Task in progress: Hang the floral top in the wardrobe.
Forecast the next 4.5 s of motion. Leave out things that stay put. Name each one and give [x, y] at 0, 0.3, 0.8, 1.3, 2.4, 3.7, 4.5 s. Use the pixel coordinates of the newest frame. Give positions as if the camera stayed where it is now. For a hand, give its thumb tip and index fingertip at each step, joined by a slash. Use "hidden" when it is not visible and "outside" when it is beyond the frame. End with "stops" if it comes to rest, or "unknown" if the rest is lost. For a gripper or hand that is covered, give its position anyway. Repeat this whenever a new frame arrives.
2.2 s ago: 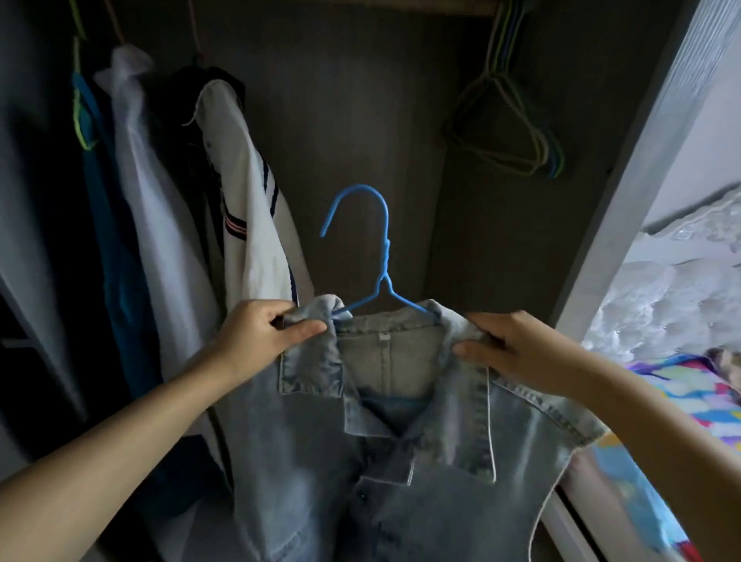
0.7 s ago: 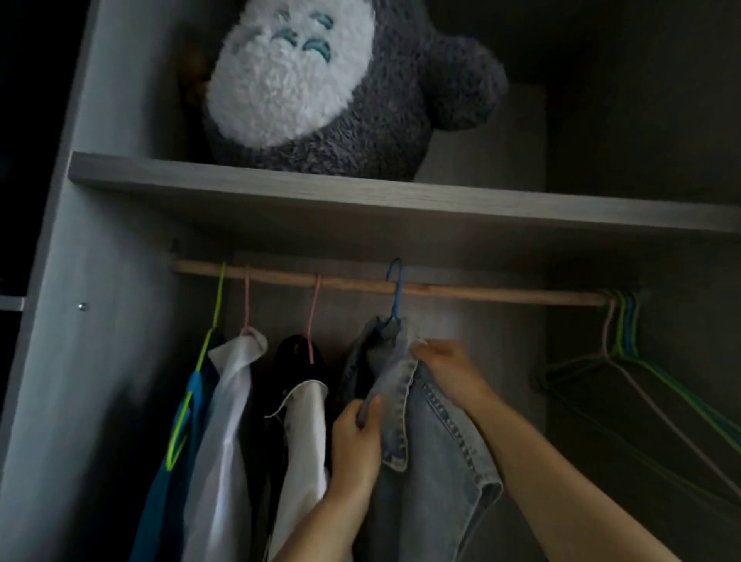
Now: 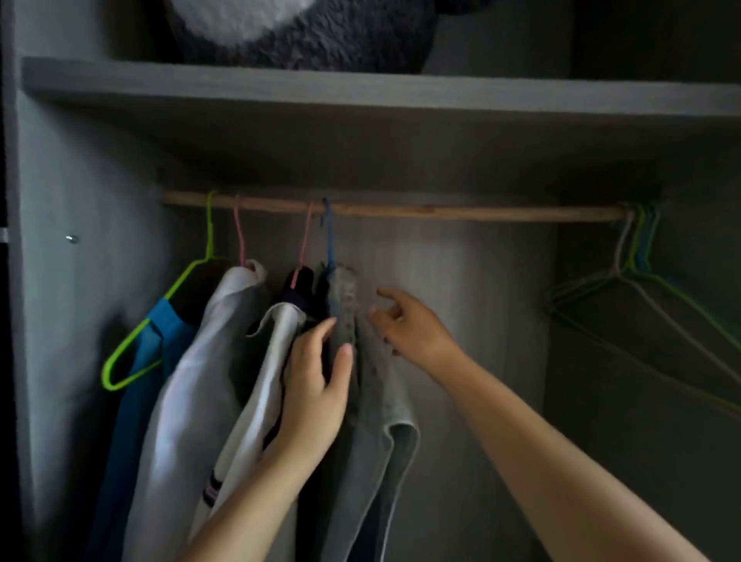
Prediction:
sleeveless denim jacket: [365, 423] [395, 431] stops
left hand: [347, 340]/[338, 319] [621, 376]/[607, 344] unknown
right hand: [369, 305]/[371, 291] [607, 379]/[589, 353] unknown

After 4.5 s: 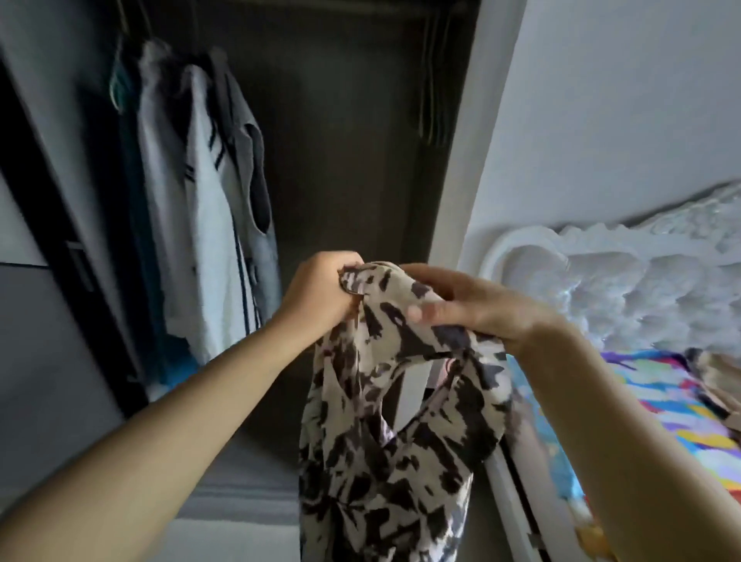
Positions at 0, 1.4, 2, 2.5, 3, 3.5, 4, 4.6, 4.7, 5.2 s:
black and cream patterned top: [394, 417] [142, 318] [197, 298] [245, 274] [263, 203] [286, 194] [223, 298] [157, 318] [162, 318] [208, 309]
pink hanger: [426, 87] [426, 87] [426, 87] [426, 87] [421, 74] [414, 77] [365, 250] [289, 245] [285, 252] [285, 265]
left hand: [368, 273]/[366, 290] [228, 227]/[240, 239] [264, 245]/[254, 266] [254, 172]/[263, 182] [296, 134]/[304, 148] [293, 128]/[303, 138] [248, 226]/[242, 240] [222, 224]/[218, 232] [222, 227]/[218, 234] [148, 206]/[149, 218]
right hand: [399, 314]/[378, 287] [235, 283]/[245, 290] [264, 198]/[268, 200] [366, 259]/[370, 265] [397, 99]/[403, 83] [398, 102]/[404, 97] [355, 206]/[337, 225] [271, 201]/[251, 241] [265, 210]/[250, 251] [268, 242]/[279, 280]

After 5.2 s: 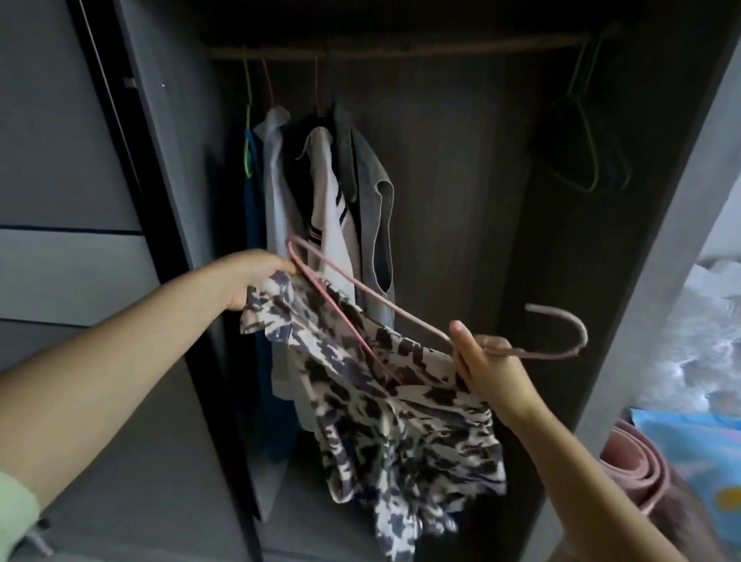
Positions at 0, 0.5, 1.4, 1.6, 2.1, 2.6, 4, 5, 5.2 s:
black and cream patterned top: [388, 411] [460, 465] [394, 471] [397, 479] [386, 496] [413, 465] [467, 428] [433, 438] [434, 444]
pink hanger: [434, 336] [435, 345] [429, 330] [420, 339] [439, 371] [473, 335] [482, 257] [460, 278] [464, 284]
left hand: [295, 277]/[297, 290] [349, 327]/[341, 337] [388, 345]/[374, 354] [380, 348]/[350, 359] [384, 366]/[359, 365] [409, 347]/[384, 351] [359, 308]/[348, 290] [400, 306]/[403, 313] [409, 312]/[415, 316]
right hand: [446, 322]/[461, 370] [430, 332]/[444, 373] [496, 330]/[483, 330] [520, 404]/[544, 424] [520, 458]/[519, 465] [478, 414]/[482, 398] [574, 320]/[585, 352] [517, 357]/[545, 353] [544, 338]/[546, 348]

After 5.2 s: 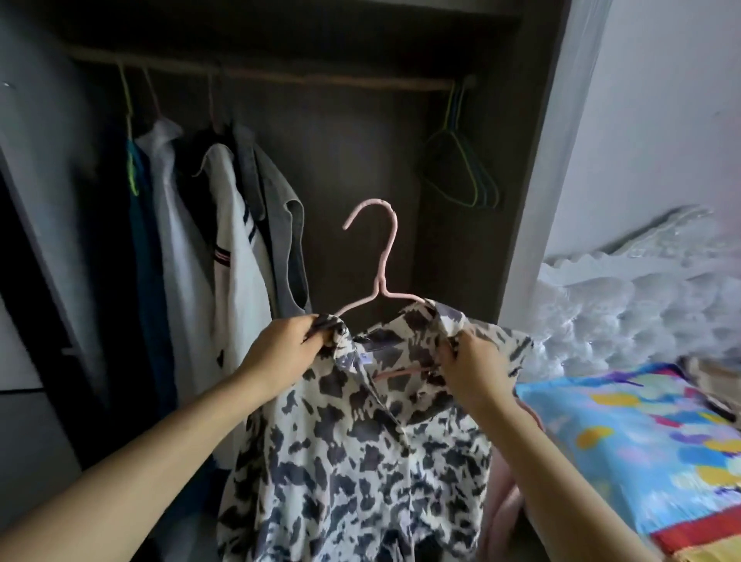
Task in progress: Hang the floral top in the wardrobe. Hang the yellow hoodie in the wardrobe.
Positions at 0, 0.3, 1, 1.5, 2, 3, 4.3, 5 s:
black and cream patterned top: [365, 446] [380, 438] [361, 435] [408, 398] [432, 386] [307, 212] [376, 312] hidden
pink hanger: [380, 294] [365, 295] [392, 285] [422, 240] [447, 235] [303, 124] hidden hidden
left hand: [330, 325]/[336, 329] [311, 336]/[316, 334] [332, 305]/[324, 306] [324, 307]/[325, 308] [344, 307]/[337, 298] [276, 190]/[284, 196] [512, 469]/[519, 459] outside
right hand: [446, 333]/[448, 342] [389, 401]/[391, 403] [420, 318]/[439, 336] [451, 267]/[473, 287] [472, 254]/[480, 278] [303, 123]/[299, 134] [578, 489]/[569, 472] outside

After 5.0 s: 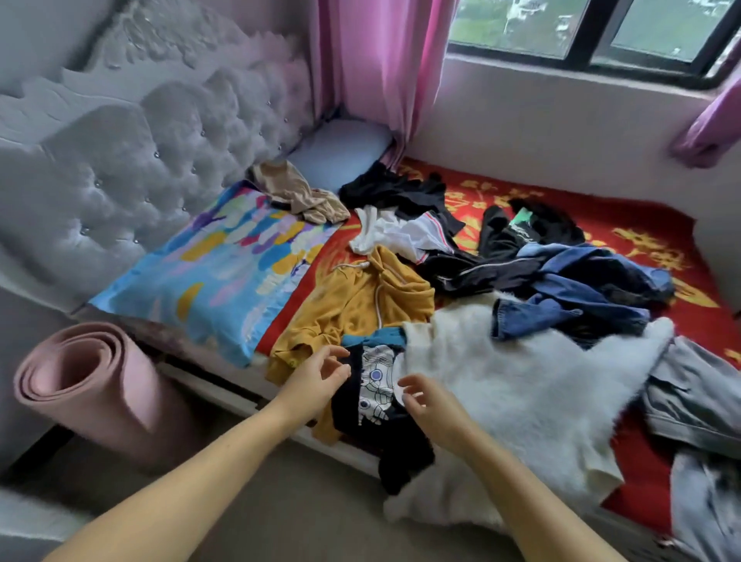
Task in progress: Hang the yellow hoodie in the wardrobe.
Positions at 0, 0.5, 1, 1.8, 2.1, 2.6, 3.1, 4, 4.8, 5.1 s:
yellow hoodie: [353, 307] [353, 307] [360, 307] [355, 308] [347, 310] [310, 318] [309, 359] outside outside outside
left hand: [350, 365]/[352, 357] [339, 284]/[340, 281] [338, 300]/[335, 289] [316, 292]/[318, 291] [314, 293]/[307, 305] [291, 285]/[295, 289] [221, 302]/[237, 290] unknown
right hand: [403, 390]/[397, 381] [385, 309]/[385, 310] [387, 304]/[400, 299] [392, 286]/[387, 288] [368, 257]/[363, 260] [325, 243]/[321, 238] [336, 281]/[320, 301] outside unknown

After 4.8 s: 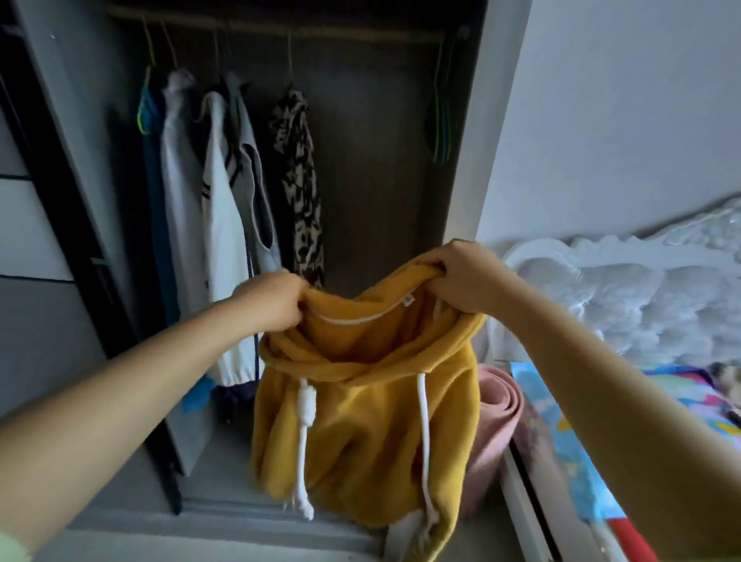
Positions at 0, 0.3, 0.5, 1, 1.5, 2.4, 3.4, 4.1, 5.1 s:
yellow hoodie: [370, 406] [336, 345] [322, 298] [318, 248] [317, 248] [297, 363] [315, 351] [338, 437] [366, 393]
green hanger: [438, 104] [438, 104] [438, 104] [430, 105] [434, 100] [378, 256] [341, 312] [351, 344] [396, 288]
left hand: [298, 308]/[303, 315] [286, 271]/[296, 276] [304, 212]/[308, 218] [322, 177]/[329, 180] [311, 179]/[319, 180] [314, 257]/[313, 263] [310, 202]/[308, 216] [315, 312]/[319, 318] [324, 266]/[331, 245]
right hand: [424, 266]/[411, 263] [363, 252]/[357, 252] [332, 238]/[335, 237] [429, 110]/[436, 104] [447, 103]/[455, 101] [401, 221]/[368, 240] [338, 320]/[329, 355] [335, 365]/[332, 373] [364, 300]/[360, 312]

